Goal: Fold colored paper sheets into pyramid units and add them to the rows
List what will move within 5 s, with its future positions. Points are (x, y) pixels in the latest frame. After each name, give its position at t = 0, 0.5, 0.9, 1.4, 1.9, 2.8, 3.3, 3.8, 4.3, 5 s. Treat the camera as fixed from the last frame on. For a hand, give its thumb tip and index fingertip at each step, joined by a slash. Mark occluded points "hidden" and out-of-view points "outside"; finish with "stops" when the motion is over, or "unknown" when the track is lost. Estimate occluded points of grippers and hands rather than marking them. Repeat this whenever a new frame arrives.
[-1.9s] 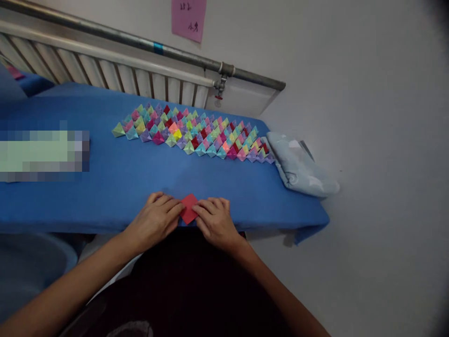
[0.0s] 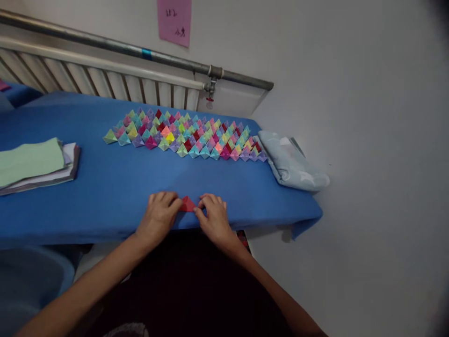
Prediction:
left hand: (178, 204)/(181, 204) (173, 214)/(190, 208) (172, 219)/(189, 210) (162, 220)/(177, 209) (170, 220)/(187, 211) (185, 207)/(187, 204) (188, 207)/(188, 204) (189, 205)/(187, 203) stops
right hand: (196, 206)/(197, 209) (185, 216)/(178, 204) (184, 218)/(180, 203) (182, 221)/(180, 204) (182, 225)/(180, 203) (201, 219)/(203, 204) (202, 218)/(202, 204) (201, 217)/(201, 204) (197, 220)/(196, 203) (194, 221)/(194, 204)

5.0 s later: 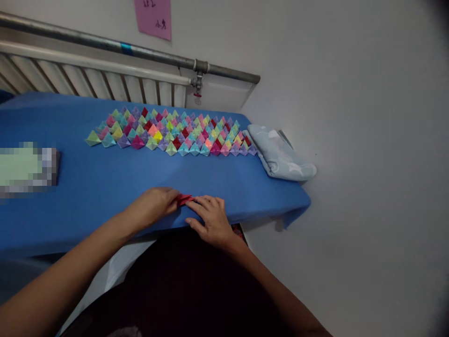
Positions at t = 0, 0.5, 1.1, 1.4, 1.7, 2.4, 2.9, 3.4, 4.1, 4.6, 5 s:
red origami paper: (184, 199) (183, 191) (185, 181) (188, 181) (189, 183) (180, 185) (180, 197) (177, 193) (176, 193) (178, 189) (171, 198)
left hand: (177, 201)/(179, 200) (175, 190)/(175, 197) (183, 181)/(184, 173) (184, 183)/(184, 177) (184, 184)/(188, 177) (183, 184)/(175, 176) (182, 182)/(179, 187) (177, 179)/(174, 186) (176, 177)/(173, 185) (176, 189)/(171, 201) (174, 186)/(167, 195)
right hand: (185, 219)/(185, 202) (187, 204)/(188, 200) (194, 183)/(189, 176) (199, 183)/(190, 175) (200, 183)/(192, 176) (190, 190)/(183, 185) (182, 192)/(185, 180) (175, 198)/(178, 205) (176, 200)/(179, 209) (176, 197)/(179, 206) (171, 206)/(177, 215)

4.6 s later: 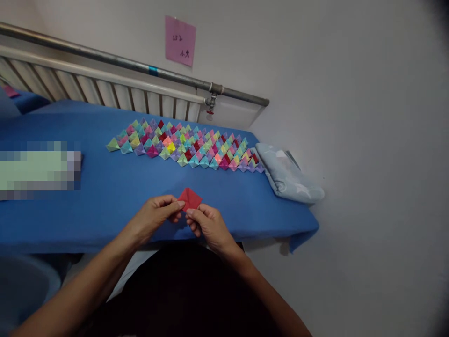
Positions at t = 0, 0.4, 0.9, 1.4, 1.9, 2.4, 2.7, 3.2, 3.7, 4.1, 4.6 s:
red origami paper: (189, 200) (182, 208) (181, 217) (180, 221) (182, 223) stops
left hand: (188, 200)/(182, 212) (187, 196)/(178, 205) (188, 206)/(181, 211) (169, 210)/(178, 207) (173, 228)/(184, 225) (171, 231)/(181, 228) (175, 230)/(180, 227) stops
right hand: (187, 208)/(189, 217) (182, 216)/(185, 226) (188, 223)/(179, 220) (185, 229)/(178, 228) (188, 236)/(178, 229) (190, 231)/(184, 225) (189, 230)/(183, 225) stops

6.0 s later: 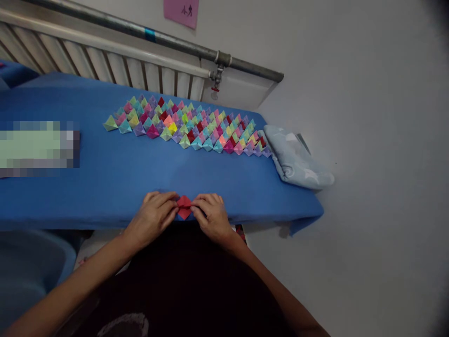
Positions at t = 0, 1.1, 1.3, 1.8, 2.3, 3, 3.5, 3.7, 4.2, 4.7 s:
red origami paper: (184, 207) (184, 206) (184, 207) (186, 206) (186, 207) (183, 207) (194, 190) (195, 191) (189, 202) (188, 204)
left hand: (177, 207)/(179, 206) (178, 199)/(173, 204) (179, 198)/(173, 204) (177, 208)/(189, 207) (172, 214)/(187, 208) (179, 201)/(182, 200) (193, 192)/(183, 192) (192, 193)/(188, 190) (186, 201)/(186, 202) (181, 209)/(185, 209)
right hand: (192, 205)/(188, 206) (194, 200)/(193, 206) (194, 200)/(193, 206) (194, 201)/(194, 205) (199, 205)/(197, 204) (204, 201)/(204, 197) (192, 198)/(192, 196) (194, 197)/(193, 200) (196, 202)/(189, 200) (192, 213)/(189, 204)

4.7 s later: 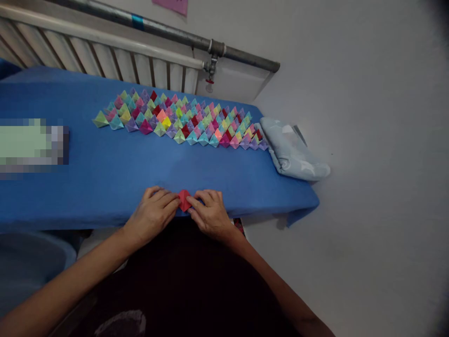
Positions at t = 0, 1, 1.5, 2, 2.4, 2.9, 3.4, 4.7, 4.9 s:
red origami paper: (184, 200) (186, 198) (183, 196) (184, 196) (184, 196) (185, 196) (184, 197) (188, 187) (184, 185)
left hand: (177, 205)/(182, 205) (178, 199)/(186, 198) (177, 197)/(178, 200) (178, 194)/(175, 199) (178, 193)/(173, 198) (175, 201)/(190, 200) (165, 208)/(184, 201) (182, 192)/(189, 192) (182, 188)/(185, 191)
right hand: (189, 209)/(185, 199) (192, 202)/(189, 201) (192, 197)/(192, 203) (191, 196)/(194, 202) (192, 195)/(196, 201) (191, 194)/(195, 200) (195, 196)/(198, 200) (203, 190)/(203, 191) (198, 188)/(199, 190)

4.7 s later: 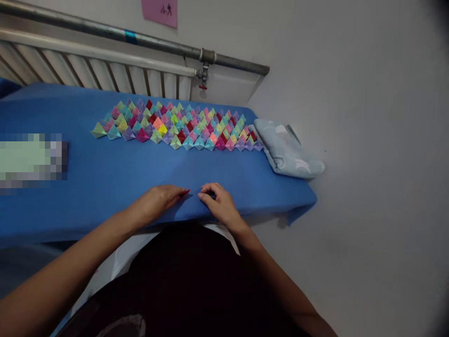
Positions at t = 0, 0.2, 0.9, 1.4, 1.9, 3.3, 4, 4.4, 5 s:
red origami paper: (186, 192) (182, 190) (187, 190) (185, 190) (187, 196) (187, 199) (186, 197) (184, 201) (183, 203)
left hand: (180, 197)/(187, 196) (180, 193)/(183, 195) (186, 189)/(185, 186) (188, 193)/(180, 182) (189, 198)/(184, 189) (187, 203)/(175, 216) (189, 204)/(181, 213) (183, 199)/(178, 206) (179, 201)/(171, 206)
right hand: (200, 193)/(201, 195) (195, 192)/(196, 194) (196, 190)/(188, 188) (197, 197)/(188, 192) (192, 189)/(190, 196) (186, 195)/(188, 202) (186, 199)/(190, 205) (186, 201)/(188, 193) (189, 201)/(183, 202)

